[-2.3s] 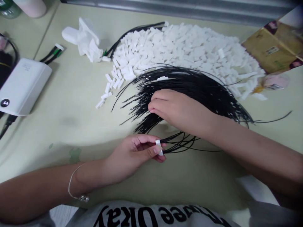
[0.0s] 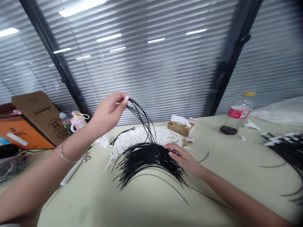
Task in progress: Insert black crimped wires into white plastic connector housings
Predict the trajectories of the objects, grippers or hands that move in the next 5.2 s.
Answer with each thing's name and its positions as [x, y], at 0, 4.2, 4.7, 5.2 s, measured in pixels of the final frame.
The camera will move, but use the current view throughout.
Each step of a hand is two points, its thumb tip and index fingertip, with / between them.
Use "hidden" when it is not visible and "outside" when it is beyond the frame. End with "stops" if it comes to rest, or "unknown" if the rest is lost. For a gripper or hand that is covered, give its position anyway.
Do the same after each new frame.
right hand: [169, 152]/[165, 148] [216, 190]/[213, 187] [194, 155]/[192, 152] [179, 145]/[178, 141]

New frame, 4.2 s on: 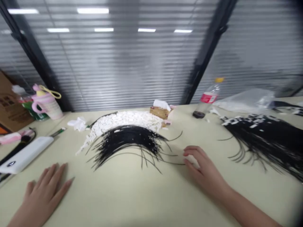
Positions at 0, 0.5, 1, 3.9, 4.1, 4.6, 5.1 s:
bundle of black crimped wires: [129, 136] [129, 136] [129, 136] [129, 136] [132, 134] [134, 132] [136, 132]
right hand: [187, 161]/[184, 159] [171, 134]/[170, 132] [159, 129]/[158, 126] [158, 132]/[157, 128] [158, 131]/[157, 127] [166, 125]/[166, 122] unknown

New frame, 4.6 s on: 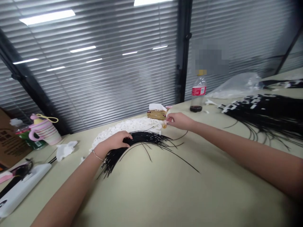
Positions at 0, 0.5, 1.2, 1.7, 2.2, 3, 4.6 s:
bundle of black crimped wires: [135, 138] [137, 138] [140, 152] [134, 162] stops
pile of white connector housings: [130, 127] [130, 127] [130, 127] [127, 130] [126, 132] [125, 142] [125, 142]
left hand: [132, 143]/[133, 139] [135, 142]/[135, 135] [140, 157]/[139, 149] [106, 124]/[106, 123] unknown

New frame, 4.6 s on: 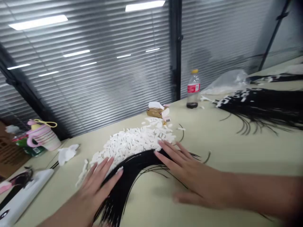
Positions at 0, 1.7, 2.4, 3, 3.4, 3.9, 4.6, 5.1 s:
bundle of black crimped wires: [140, 162] [150, 165] stops
pile of white connector housings: [133, 142] [134, 147] [133, 148] [134, 155] stops
right hand: [172, 191]/[156, 151] [140, 123]/[138, 126] [139, 124]/[136, 123] [134, 146]/[130, 140] [134, 142]/[133, 138] [133, 147]/[131, 141] [133, 147]/[130, 131] [134, 149]/[132, 141]

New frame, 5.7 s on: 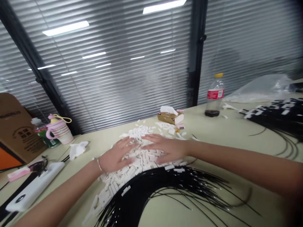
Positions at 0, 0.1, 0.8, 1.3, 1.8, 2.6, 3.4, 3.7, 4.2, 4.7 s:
pile of white connector housings: [140, 154] [140, 153] [133, 136] [133, 139] [135, 139] [134, 139] [138, 138] [139, 140] [139, 143] [140, 142]
white connector housing: hidden hidden [167, 167] [167, 167] [167, 167] [168, 157] hidden hidden hidden hidden
left hand: [134, 160]/[140, 147] [131, 175]/[139, 158] [116, 156]/[117, 145] [117, 162]/[112, 151] [88, 197]/[97, 168] [114, 156]/[114, 148] [112, 132]/[111, 130] [116, 123]/[116, 123] unknown
right hand: [157, 164]/[142, 150] [163, 171]/[146, 155] [153, 142]/[148, 133] [163, 148]/[159, 137] [192, 154]/[180, 136] [166, 158]/[166, 160] [150, 115]/[150, 114] [141, 112]/[141, 112] [130, 116]/[130, 117] [131, 118]/[130, 119]

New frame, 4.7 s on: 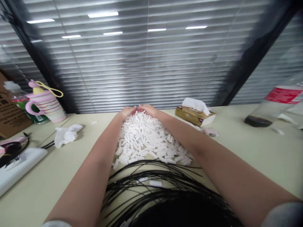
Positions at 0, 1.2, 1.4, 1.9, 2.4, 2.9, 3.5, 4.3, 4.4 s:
bundle of black crimped wires: [170, 205] [167, 224] [169, 197] [179, 212] stops
pile of white connector housings: [144, 137] [153, 151] stops
white connector housing: hidden hidden hidden hidden [214, 147] [228, 156] outside hidden hidden
right hand: [138, 106]/[136, 107] outside/[191, 203] outside/[202, 186] [220, 155]/[213, 148] [224, 159]/[213, 153] [225, 152]/[222, 147] unknown

